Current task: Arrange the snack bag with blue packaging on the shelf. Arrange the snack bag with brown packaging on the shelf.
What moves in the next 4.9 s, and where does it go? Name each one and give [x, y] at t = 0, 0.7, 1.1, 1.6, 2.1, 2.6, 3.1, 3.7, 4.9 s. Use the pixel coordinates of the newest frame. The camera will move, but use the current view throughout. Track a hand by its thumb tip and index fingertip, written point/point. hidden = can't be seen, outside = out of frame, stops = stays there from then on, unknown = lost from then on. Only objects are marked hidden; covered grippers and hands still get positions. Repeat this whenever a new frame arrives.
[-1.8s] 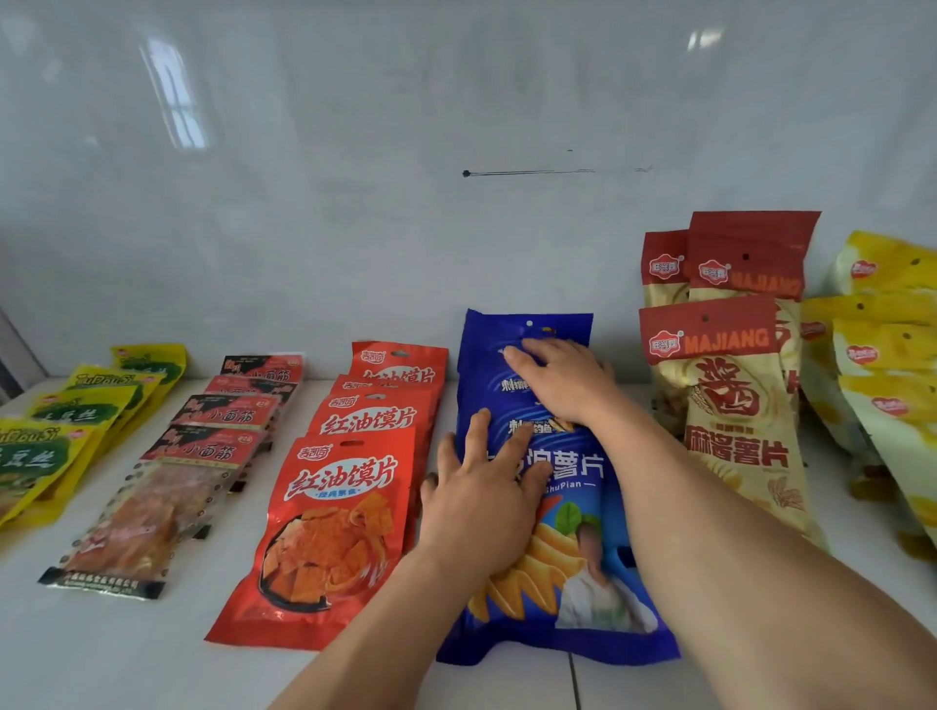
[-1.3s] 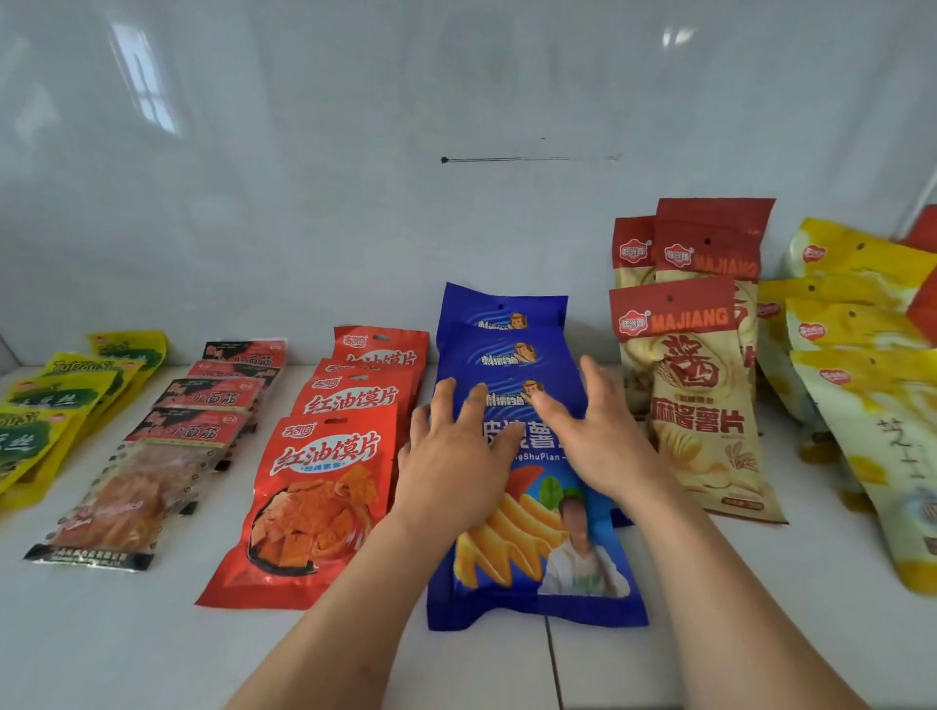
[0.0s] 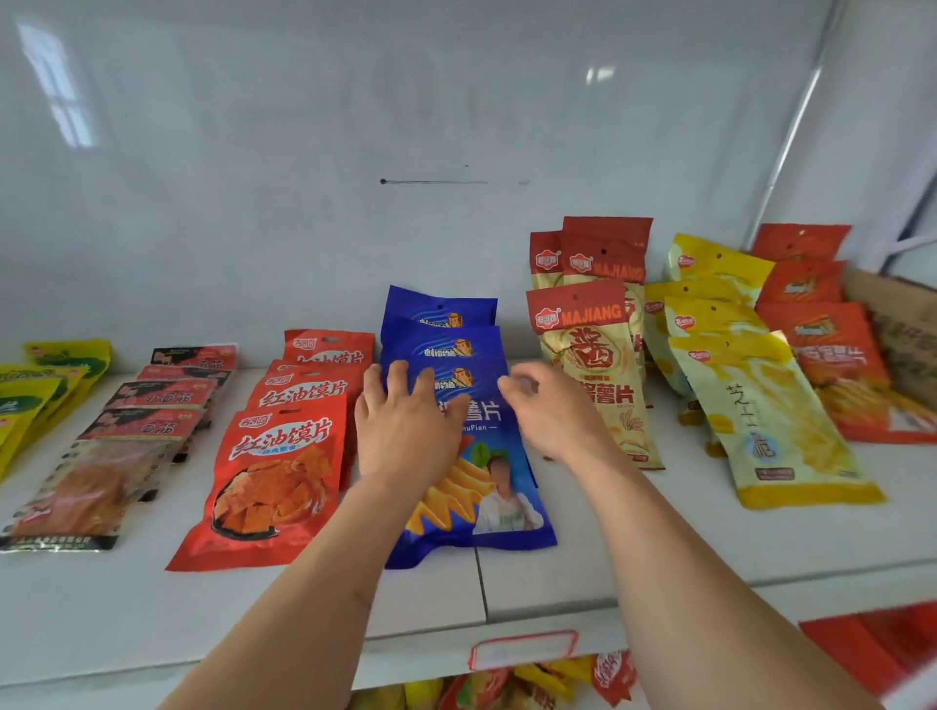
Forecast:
stack of blue snack bags: [461, 436] [442, 428] stops
stack of brown and gold snack bags: [594, 359] [597, 362] [588, 362] [582, 364] [594, 400] [594, 404] [597, 409] [610, 405] [602, 409]
left hand: [462, 388]/[427, 361] [581, 332]/[551, 363] [615, 338]/[561, 347] [606, 340]/[571, 347] [629, 355]/[569, 371] [578, 306]/[558, 326] [578, 321]/[568, 328] [559, 309]/[567, 327] [560, 312]/[561, 317]
right hand: [502, 373]/[512, 366] [611, 333]/[645, 338] [606, 325]/[624, 338] [600, 314]/[609, 334] [610, 331]/[610, 364] [615, 288]/[616, 298] [627, 291]/[611, 323] [637, 312]/[599, 344] [601, 355]/[634, 367]

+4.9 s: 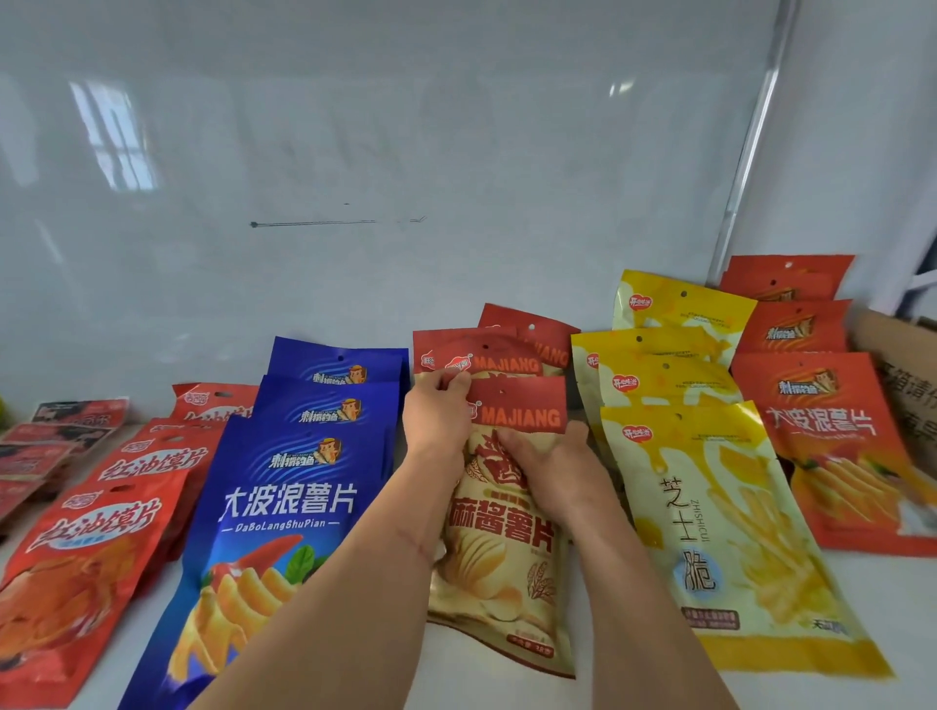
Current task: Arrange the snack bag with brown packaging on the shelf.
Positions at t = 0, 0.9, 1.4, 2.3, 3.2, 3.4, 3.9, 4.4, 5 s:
stack of brown and gold snack bags: [505, 490] [494, 497] [491, 500] [496, 522] [494, 522] [494, 519] [501, 515] [490, 515] [485, 516]
left hand: [458, 369]/[465, 374] [475, 392]/[473, 406] [467, 392]/[470, 406] [476, 392]/[455, 400] [513, 465]/[483, 423] [515, 463]/[477, 418] [482, 382]/[428, 399] [468, 384]/[443, 401] [477, 429]/[454, 440]
right hand: [501, 425]/[553, 437] [499, 422]/[523, 437] [542, 372]/[519, 408] [488, 351]/[536, 326] [479, 382]/[500, 381] [505, 363]/[511, 370] [517, 401]/[521, 427] [514, 408]/[521, 413] [505, 436]/[516, 436]

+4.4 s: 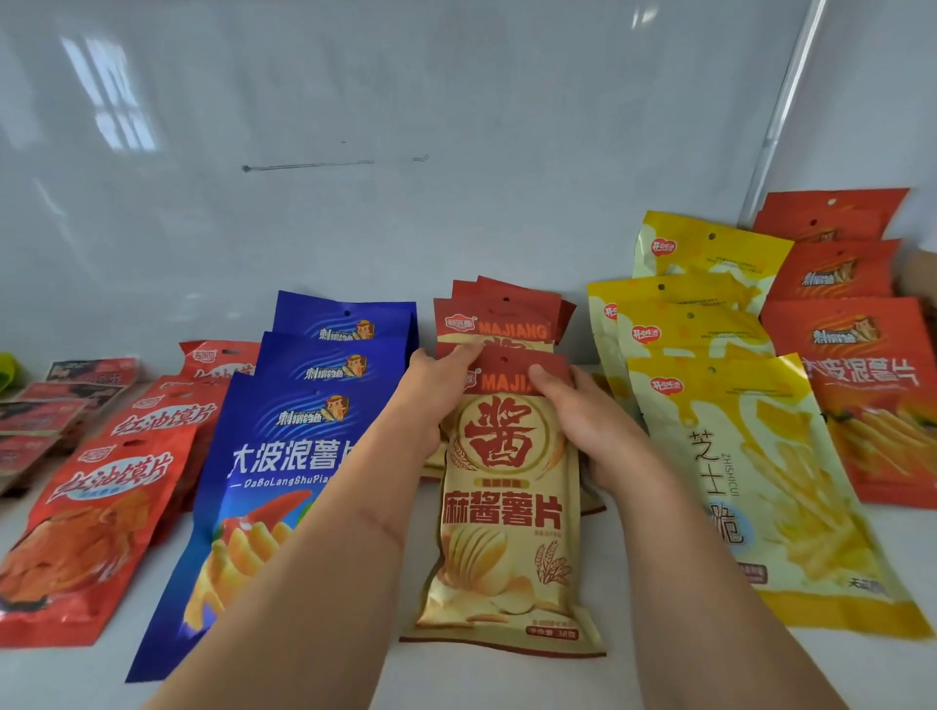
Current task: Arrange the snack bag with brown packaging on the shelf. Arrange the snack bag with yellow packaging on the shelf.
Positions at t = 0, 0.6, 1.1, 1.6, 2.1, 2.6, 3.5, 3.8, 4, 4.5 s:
stack of yellow snack bags: [736, 429] [736, 429] [736, 429] [736, 429] [734, 431] [711, 410] [684, 424] [680, 445] [683, 452] [691, 451]
left hand: [478, 336]/[452, 355] [487, 382]/[464, 394] [476, 375]/[432, 388] [600, 403]/[563, 358] [710, 403]/[656, 411] [720, 358]/[668, 375] [670, 397]/[644, 387] [679, 397]/[648, 384] [679, 400]/[652, 384] [702, 383]/[612, 354]
right hand: [526, 360]/[534, 367] [516, 389]/[529, 390] [510, 387]/[523, 388] [652, 352]/[656, 343] [749, 357]/[785, 337] [723, 357]/[751, 344] [773, 287]/[710, 328] [756, 310]/[716, 342] [757, 309]/[724, 340] [742, 267]/[770, 244]

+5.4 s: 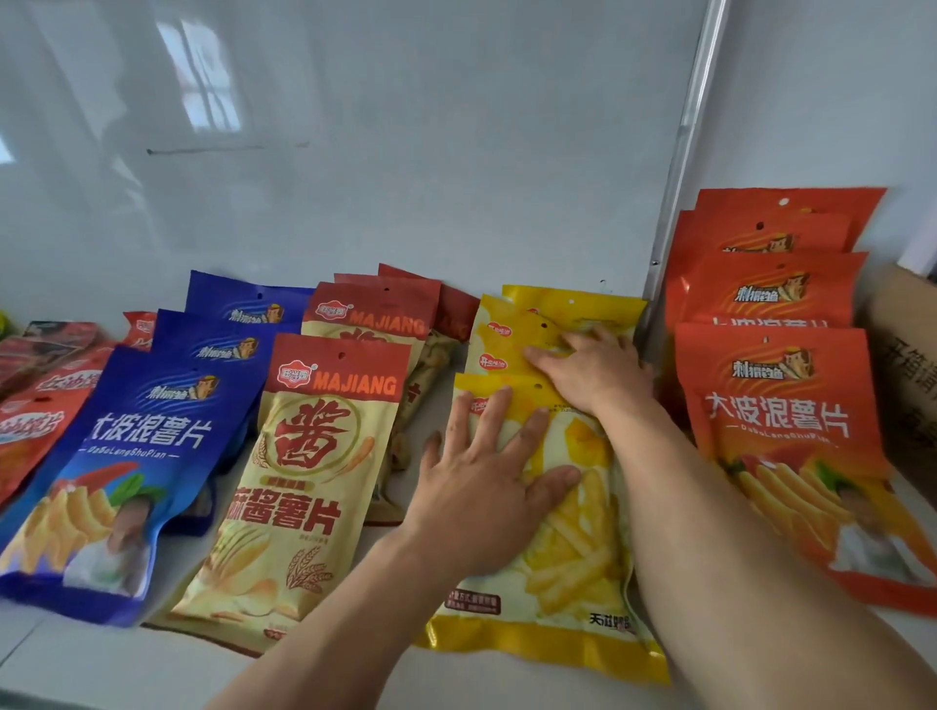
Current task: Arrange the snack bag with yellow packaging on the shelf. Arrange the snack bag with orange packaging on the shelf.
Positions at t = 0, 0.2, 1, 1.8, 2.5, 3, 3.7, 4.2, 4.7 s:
stack of yellow snack bags: [545, 483] [543, 484] [539, 487] [539, 484] [514, 472] stops
stack of orange snack bags: [783, 403] [783, 403] [783, 403] [783, 403] [773, 407] [748, 398] [759, 408] [757, 450] [763, 472]
left hand: [575, 467]/[545, 400] [574, 467]/[544, 403] [543, 434]/[490, 391] [532, 437]/[479, 395] [795, 376]/[680, 365] [707, 363]/[671, 364] [731, 338]/[696, 357] [720, 366]/[681, 388] [765, 402]/[702, 365]
right hand: [522, 345]/[562, 329] [522, 350]/[563, 339] [567, 396]/[604, 383] [562, 401]/[597, 391] [795, 342]/[825, 338] [778, 327]/[790, 339] [779, 321]/[776, 342] [788, 318]/[872, 311] [709, 316]/[720, 300]

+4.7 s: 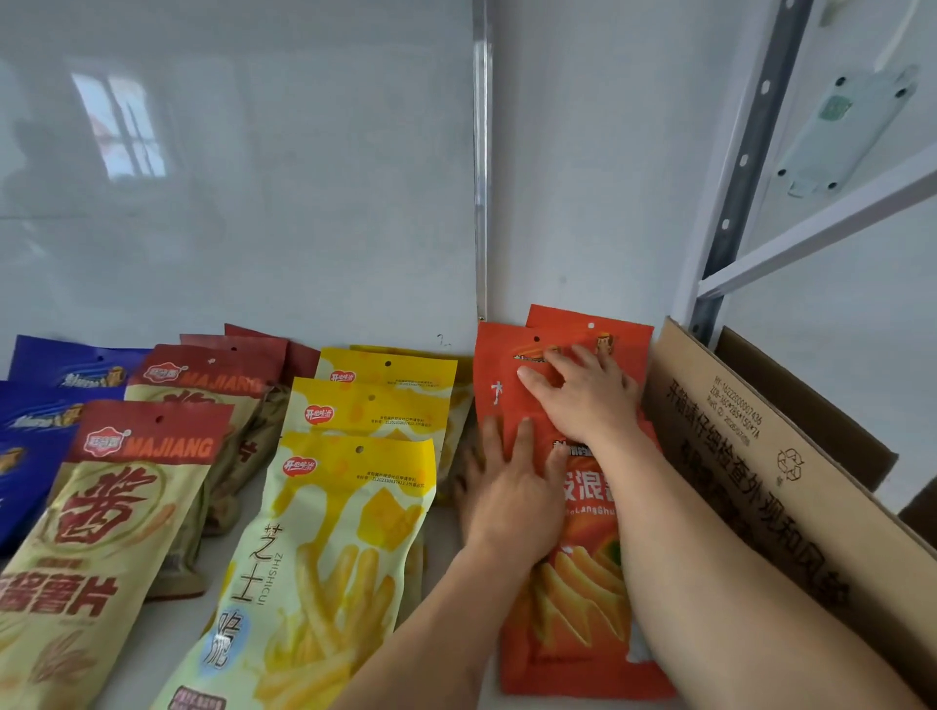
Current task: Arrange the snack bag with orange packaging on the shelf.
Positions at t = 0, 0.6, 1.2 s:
left hand: [559, 441]/[521, 408] [556, 450]/[517, 420] [540, 402]/[493, 396]
right hand: [523, 365]/[546, 348] [539, 353]/[542, 369] [612, 406]/[645, 409]

